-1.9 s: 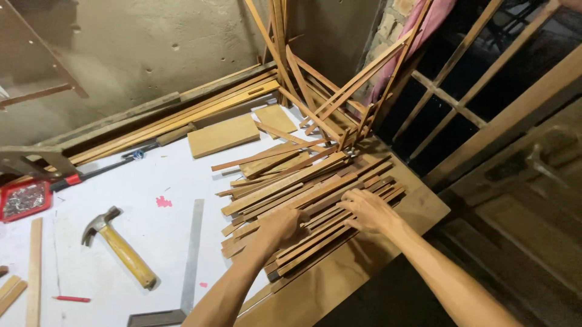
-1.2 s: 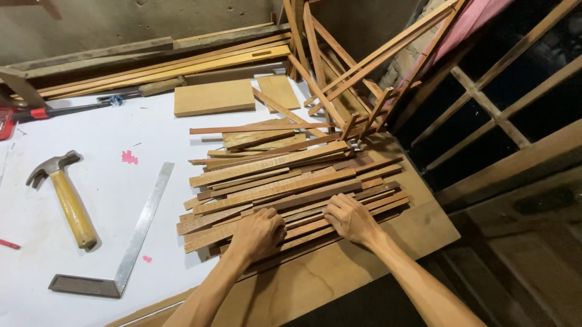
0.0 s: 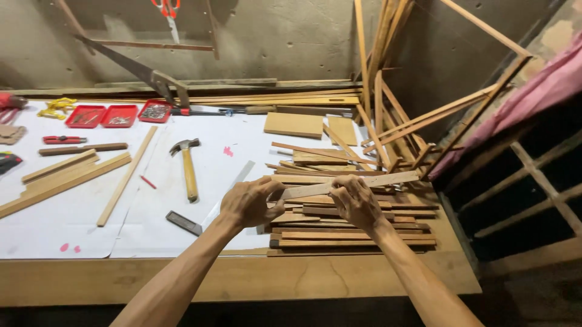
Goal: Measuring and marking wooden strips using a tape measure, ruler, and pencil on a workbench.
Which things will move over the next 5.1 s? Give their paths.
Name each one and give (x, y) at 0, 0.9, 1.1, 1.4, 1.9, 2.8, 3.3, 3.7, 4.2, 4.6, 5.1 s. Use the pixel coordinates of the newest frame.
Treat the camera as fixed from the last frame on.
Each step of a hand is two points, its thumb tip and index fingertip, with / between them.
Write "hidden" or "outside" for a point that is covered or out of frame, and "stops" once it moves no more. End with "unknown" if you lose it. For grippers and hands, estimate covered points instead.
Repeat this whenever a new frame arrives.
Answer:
flat pale wooden strip: (344, 185) (196, 146) (179, 133) (171, 121) (146, 118) (109, 166) (118, 177) (121, 176) (117, 176) (113, 177) (106, 175)
long pale wooden strip: (128, 174) (128, 174) (128, 174) (128, 174) (128, 174) (128, 174) (123, 179) (124, 178) (119, 176) (113, 175) (101, 173)
left hand: (279, 200)/(274, 196) (140, 170)/(143, 167) (124, 155)/(128, 157) (119, 144)/(122, 147) (111, 159)/(112, 151) (103, 190)/(103, 177) (116, 195)/(113, 181) (116, 195)/(116, 173) (113, 189)/(112, 168) (106, 190)/(109, 174) (94, 189)/(101, 183)
right hand: (332, 193)/(334, 192) (191, 156)/(189, 153) (174, 143)/(172, 139) (165, 130)/(163, 127) (149, 129)/(148, 127) (115, 168)/(113, 153) (126, 184)/(124, 167) (128, 187)/(129, 167) (124, 185)/(124, 170) (116, 186)/(117, 178) (117, 188)/(117, 181)

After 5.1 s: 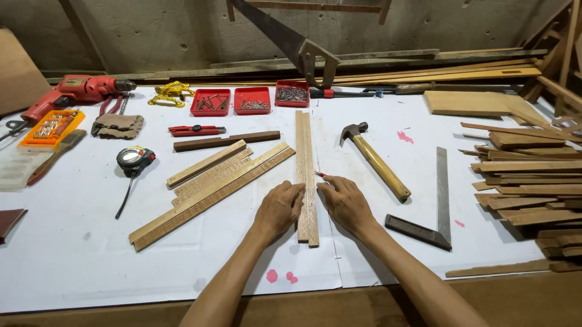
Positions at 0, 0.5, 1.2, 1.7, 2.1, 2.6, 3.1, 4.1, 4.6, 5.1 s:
flat pale wooden strip: (310, 177) (312, 178) (312, 185) (309, 170) (246, 156) (251, 151) (305, 180) (311, 186) (310, 183) (308, 176)
long pale wooden strip: (301, 174) (301, 173) (298, 177) (285, 175) (285, 175) (285, 175) (285, 175) (299, 177) (298, 175) (298, 171)
left hand: (302, 196)/(302, 187) (301, 189)/(303, 187) (302, 185)/(304, 174) (288, 185)/(289, 162) (236, 170)/(233, 171) (239, 157)/(241, 170) (292, 158)/(296, 161) (308, 173)/(308, 168) (320, 188)/(316, 189) (389, 222)/(392, 209)
right hand: (324, 194)/(321, 185) (321, 195)/(319, 182) (308, 195)/(318, 191) (311, 185)/(315, 178) (270, 180)/(270, 172) (281, 181)/(288, 169) (298, 196)/(309, 175) (311, 191)/(316, 174) (331, 203)/(334, 185) (411, 224)/(415, 210)

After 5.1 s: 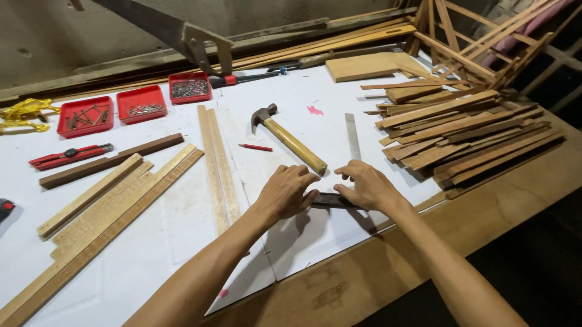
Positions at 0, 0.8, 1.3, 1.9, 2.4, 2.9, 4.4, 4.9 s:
long pale wooden strip: (214, 174) (214, 174) (214, 174) (214, 174) (214, 174) (214, 174) (200, 197) (173, 212)
metal try square with black handle: (356, 168) (366, 170) (260, 161) (176, 172) (139, 211) (134, 205) (134, 210) (134, 210)
left hand: (316, 193)/(316, 180) (341, 208)/(335, 195) (245, 168)/(249, 186) (183, 166)/(191, 188) (152, 207)/(147, 227) (155, 199)/(142, 211) (215, 174)/(200, 165) (192, 210)/(196, 206)
right hand: (337, 188)/(337, 174) (353, 213)/(358, 197) (262, 219)/(261, 199) (210, 213)/(198, 197) (170, 233)/(146, 202) (186, 205)/(172, 180) (219, 150)/(209, 139) (231, 199)/(226, 188)

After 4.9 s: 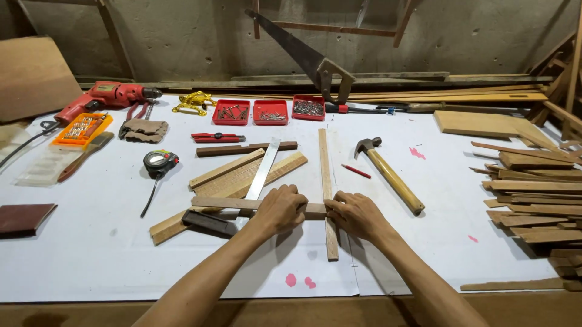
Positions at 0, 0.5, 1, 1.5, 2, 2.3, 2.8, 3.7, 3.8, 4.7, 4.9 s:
long pale wooden strip: (277, 208) (287, 210) (296, 206) (285, 207) stops
black and green tape measure: (160, 163) (160, 163) (160, 163) (160, 163) (160, 168) (164, 168) (163, 163) (264, 168) (278, 172) (298, 199) (293, 199)
left hand: (297, 211)/(300, 209) (265, 203)/(264, 196) (272, 208)/(270, 197) (220, 213)/(216, 192) (164, 178)/(155, 154) (173, 180)/(149, 159) (163, 175)/(148, 148) (273, 180)/(260, 159) (296, 180)/(280, 163) (314, 206)/(306, 207) (308, 205)/(298, 206)
right hand: (329, 214)/(327, 203) (291, 212)/(289, 197) (302, 209)/(299, 197) (251, 193)/(247, 173) (188, 177)/(182, 155) (180, 172)/(172, 150) (175, 173)/(177, 166) (273, 159)/(268, 161) (290, 165)/(284, 166) (373, 199)/(375, 198) (365, 203)/(369, 198)

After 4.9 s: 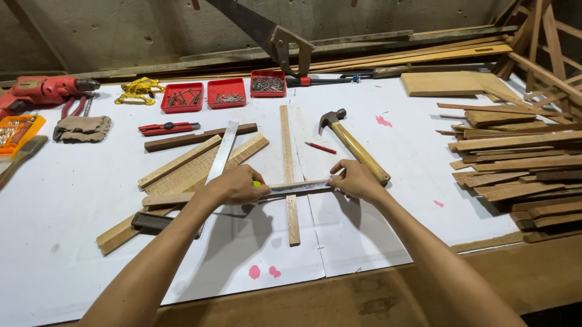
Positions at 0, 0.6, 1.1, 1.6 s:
red pencil: (321, 148) (323, 149) (306, 140) (285, 162)
right hand: (330, 181)/(335, 176) (328, 156)/(331, 146) (312, 148)/(309, 148) (278, 157)/(283, 165)

